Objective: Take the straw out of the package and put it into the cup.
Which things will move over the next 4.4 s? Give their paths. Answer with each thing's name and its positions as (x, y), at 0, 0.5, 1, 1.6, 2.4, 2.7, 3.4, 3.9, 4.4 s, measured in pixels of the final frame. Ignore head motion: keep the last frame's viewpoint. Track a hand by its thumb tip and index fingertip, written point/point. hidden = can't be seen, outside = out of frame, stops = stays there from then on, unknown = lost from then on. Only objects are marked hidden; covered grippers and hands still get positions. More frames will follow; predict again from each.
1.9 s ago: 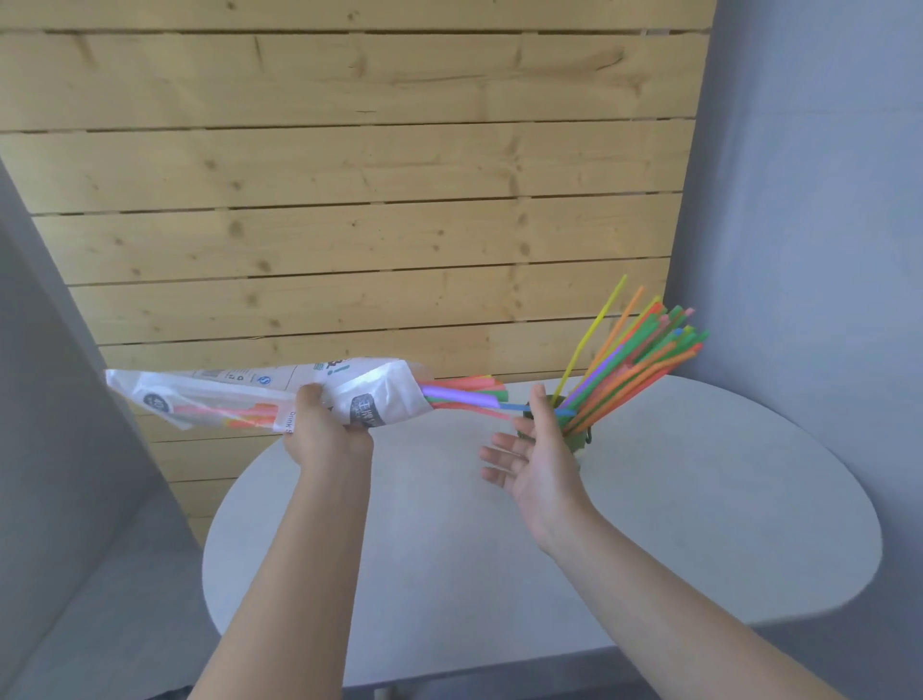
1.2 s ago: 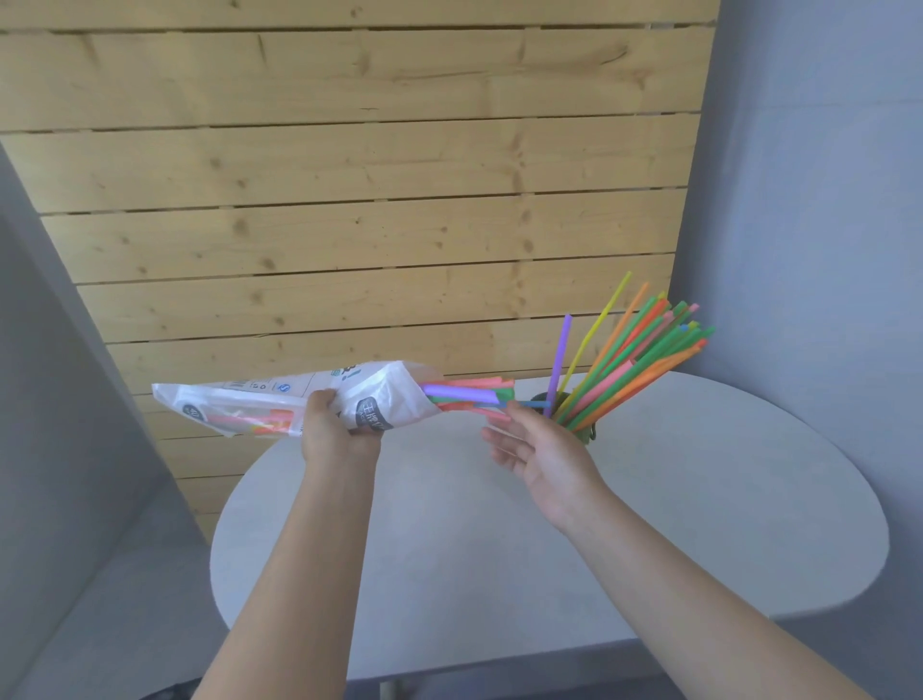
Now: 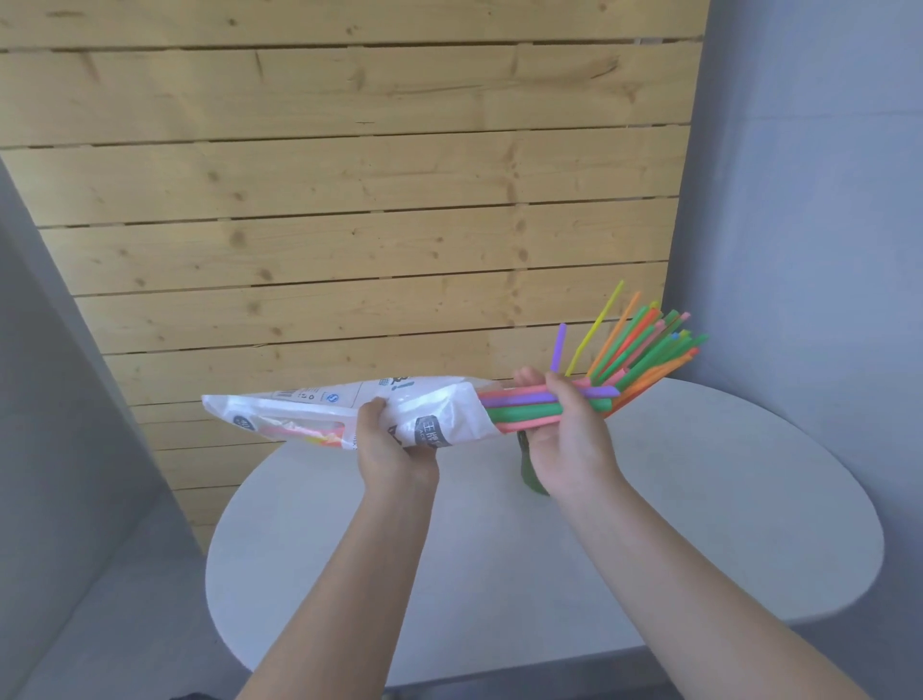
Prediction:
bunch of colorful straws: (490, 408) (591, 350) (654, 335) (636, 329) (609, 299) (597, 309) (573, 357) (576, 371) (568, 375)
thick purple straw: (512, 400) (621, 333) (705, 308) (651, 296) (615, 245) (597, 262) (558, 333) (489, 414) hidden
thick pink straw: hidden hidden hidden hidden (559, 330) (546, 353) (540, 357) (507, 402) (504, 397)
left hand: (396, 394)/(398, 398) (397, 386)/(400, 388) (379, 389)/(382, 388) (385, 396)/(386, 400) (384, 390)/(385, 394) (383, 389)/(383, 392) (388, 386)/(388, 388) (386, 388)/(387, 388) (380, 397)/(382, 398)
right hand: (539, 374)/(535, 373) (663, 284)/(666, 279) (743, 269)/(749, 260) (697, 224)/(690, 217) (626, 172)/(623, 166) (606, 183)/(604, 189) (559, 281)/(580, 267) (581, 281)/(581, 263) (573, 276)/(578, 285)

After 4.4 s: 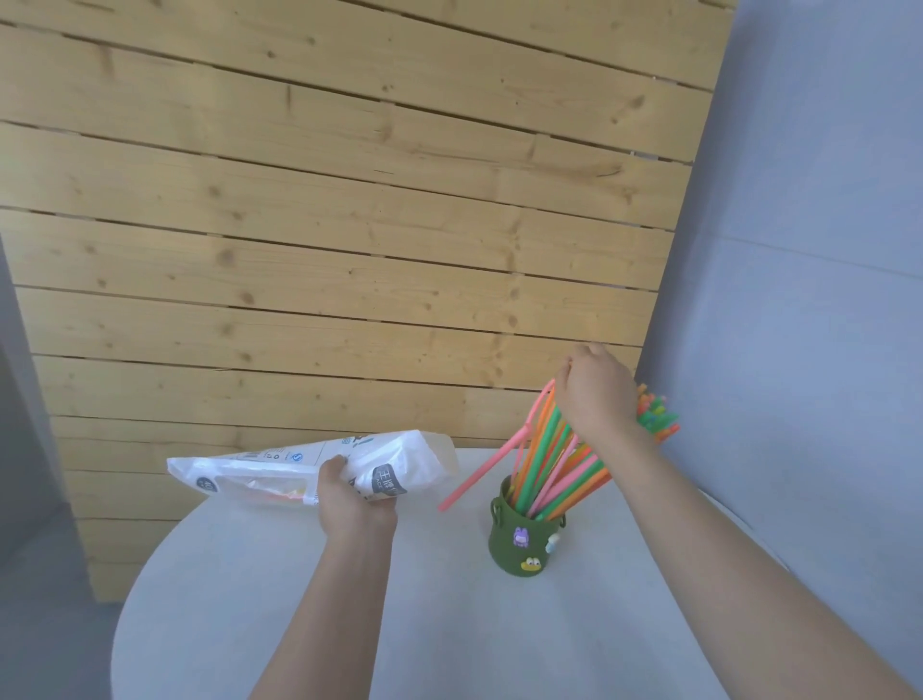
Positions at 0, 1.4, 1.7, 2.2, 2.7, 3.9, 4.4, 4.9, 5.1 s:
white plastic straw package: (317, 468) (280, 471) (280, 469) (278, 468) (278, 466) (198, 478) (158, 477) (163, 474) (184, 474)
thick purple straw: hidden hidden hidden hidden hidden (364, 463) (361, 463) (379, 444) (417, 435)
thick pink straw: (486, 466) (499, 579) (499, 579) (499, 579) (499, 579) (435, 530) (385, 464) (406, 448) (428, 430)
left hand: (356, 450)/(358, 452) (325, 448)/(325, 451) (324, 445)/(325, 448) (322, 446)/(323, 448) (323, 443)/(323, 445) (247, 456)/(247, 458) (206, 454)/(205, 457) (213, 450)/(217, 450) (231, 449)/(238, 449)
right hand: (569, 356)/(570, 364) (522, 350)/(518, 346) (517, 422)/(531, 433) (523, 426)/(524, 425) (545, 369)/(557, 352) (409, 506)/(400, 498) (359, 471)/(340, 462) (367, 435)/(371, 440) (395, 427)/(411, 434)

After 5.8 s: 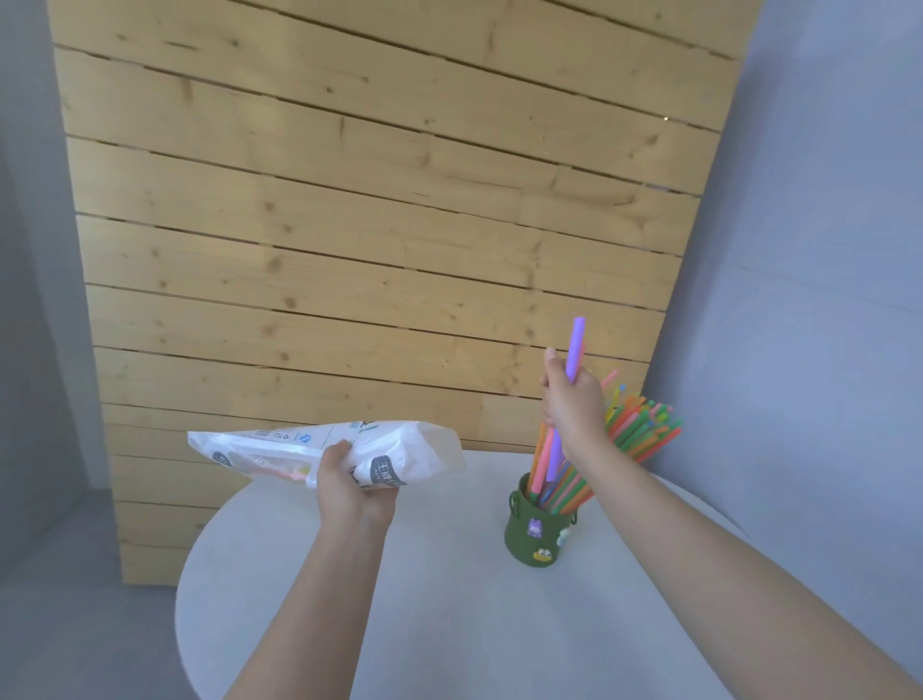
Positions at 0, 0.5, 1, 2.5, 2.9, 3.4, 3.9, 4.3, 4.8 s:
white plastic straw package: (326, 452) (344, 449) (354, 448) (363, 437) (419, 378) (391, 358) (407, 346) (440, 341) (467, 346)
thick purple straw: (567, 400) (553, 440) (554, 455) (574, 460) stops
thick pink straw: (548, 437) (563, 440) (563, 449) (587, 429) stops
yellow and pink straw bunch: hidden hidden hidden hidden (396, 375) (419, 421) (433, 436) (441, 427) (455, 431)
left hand: (362, 436)/(367, 437) (377, 434)/(382, 434) (387, 433)/(392, 434) (391, 420)/(397, 426) (446, 393)/(423, 368) (432, 381)/(404, 365) (441, 382)/(421, 360) (460, 391)/(447, 369) (481, 408)/(465, 355)
right hand: (549, 348)/(546, 382) (548, 403)/(558, 402) (562, 397)/(553, 388) (514, 408)/(509, 390) (508, 476)/(472, 490) (474, 475)/(458, 484) (476, 491)/(457, 500) (466, 491)/(446, 498) (445, 495)/(426, 502)

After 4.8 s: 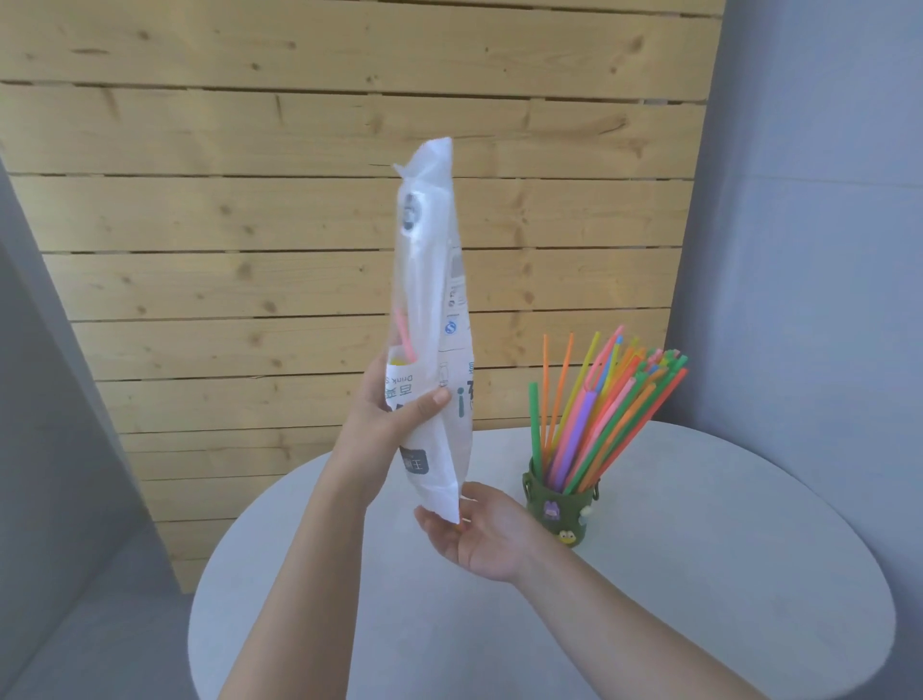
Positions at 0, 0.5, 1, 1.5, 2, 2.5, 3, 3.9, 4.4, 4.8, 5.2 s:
white plastic straw package: (431, 329) (395, 330) (373, 328) (338, 337) (299, 361) (284, 393) (261, 421) (314, 430) (330, 426) (335, 426) (346, 422)
yellow and pink straw bunch: (431, 426) (410, 450) (410, 449) (408, 450) (394, 445) (426, 451) (451, 451) (583, 386) (602, 381) (558, 423) (550, 428)
left hand: (454, 397)/(434, 339) (401, 363)/(376, 331) (362, 357)/(347, 327) (358, 359)/(342, 349) (327, 368)/(319, 360) (310, 381)/(319, 378) (294, 407)/(300, 406) (341, 421)/(347, 420) (358, 418)/(360, 415) (362, 418)/(365, 417) (369, 413)/(373, 414)
right hand: (444, 491)/(422, 502) (433, 502)/(415, 510) (433, 487)/(421, 502) (438, 505)/(431, 521) (453, 459)/(426, 490) (464, 465)/(455, 487) (490, 451)/(487, 446) (609, 337)/(602, 351) (628, 314)/(629, 329) (553, 380)/(565, 367) (535, 408)/(563, 382)

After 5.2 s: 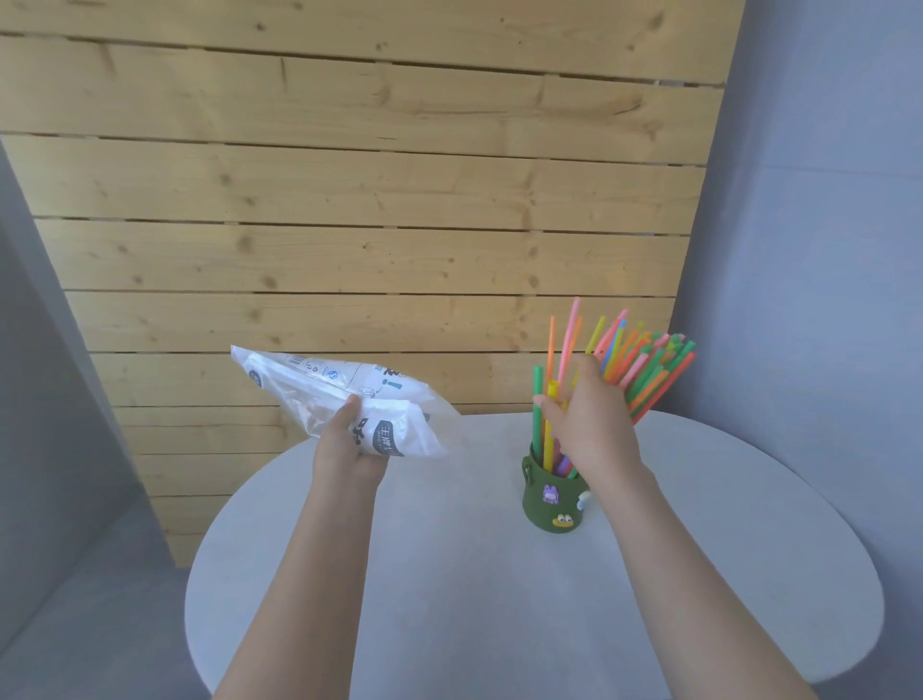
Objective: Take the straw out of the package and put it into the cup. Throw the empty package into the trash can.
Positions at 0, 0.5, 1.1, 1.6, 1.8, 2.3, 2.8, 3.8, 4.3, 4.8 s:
white plastic straw package: (348, 400) (385, 394) (400, 395) (433, 381) (443, 406) (434, 463) (396, 482) (393, 497) (231, 533) outside
left hand: (370, 392)/(375, 392) (381, 384)/(408, 377) (380, 414)/(397, 383) (396, 396)/(397, 405) (398, 402)/(381, 391) (386, 439)/(384, 478) (352, 454)/(366, 464) (319, 457)/(306, 475) (253, 480)/(247, 480) outside
right hand: (540, 392)/(569, 366) (552, 369)/(566, 342) (455, 395)/(439, 369) (516, 375)/(508, 369) (562, 364)/(551, 365) (550, 392)/(539, 395) (527, 407)/(520, 418) (496, 406)/(499, 434) (344, 401)/(362, 425) (82, 603)/(55, 574)

